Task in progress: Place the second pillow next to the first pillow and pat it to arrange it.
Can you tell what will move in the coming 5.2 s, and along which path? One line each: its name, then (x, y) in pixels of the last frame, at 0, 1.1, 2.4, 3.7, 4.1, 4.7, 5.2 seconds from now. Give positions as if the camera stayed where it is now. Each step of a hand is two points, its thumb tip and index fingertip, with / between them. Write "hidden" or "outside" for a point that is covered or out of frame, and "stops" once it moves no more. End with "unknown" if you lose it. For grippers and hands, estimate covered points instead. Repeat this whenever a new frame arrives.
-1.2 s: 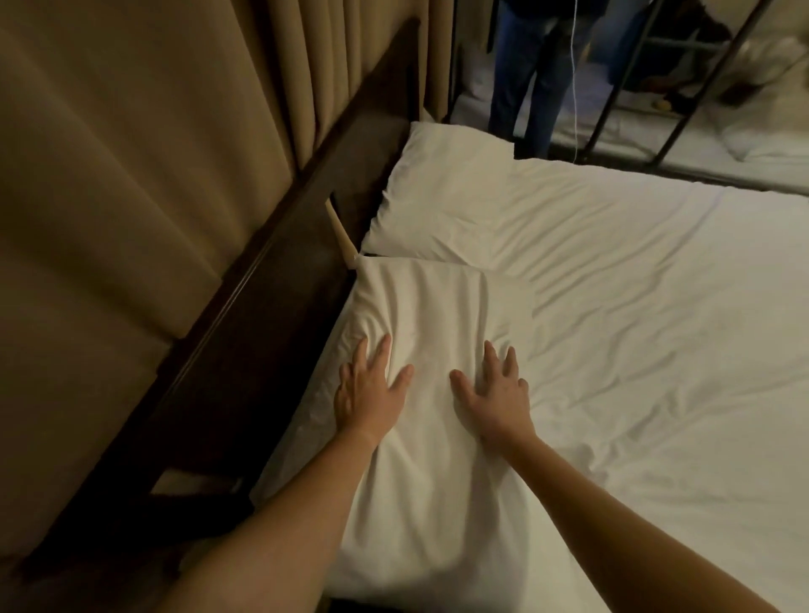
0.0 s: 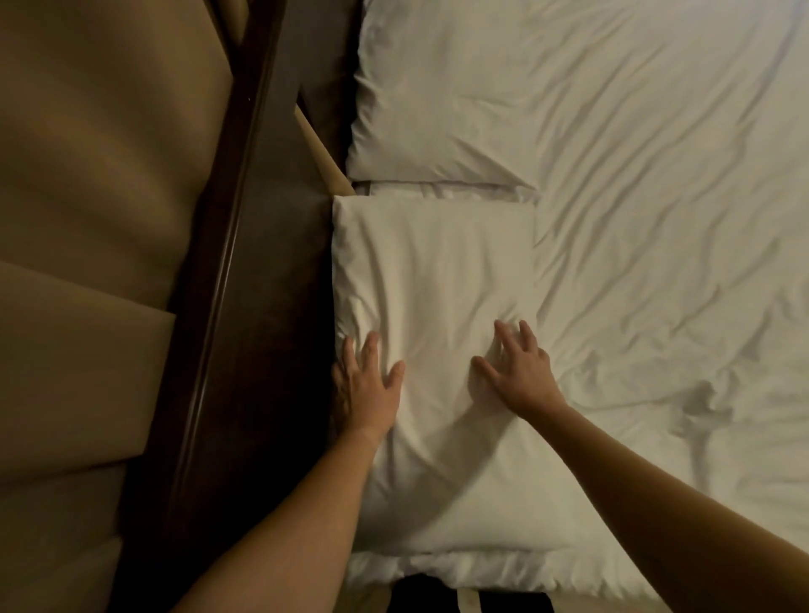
white pillow: (442, 360) (440, 337) (442, 340) (446, 365) (439, 374) (446, 394) (442, 385)
left hand: (400, 365)/(372, 334) (389, 275)/(375, 247) (392, 245)/(380, 222) (401, 342)/(386, 309) (408, 411)/(397, 376) (391, 442)/(371, 404) (408, 475)/(392, 437)
right hand: (474, 358)/(498, 323) (477, 255)/(489, 232) (496, 243)/(508, 226) (492, 344)/(512, 312) (474, 408)/(496, 373) (504, 451)/(527, 409) (468, 468)/(487, 428)

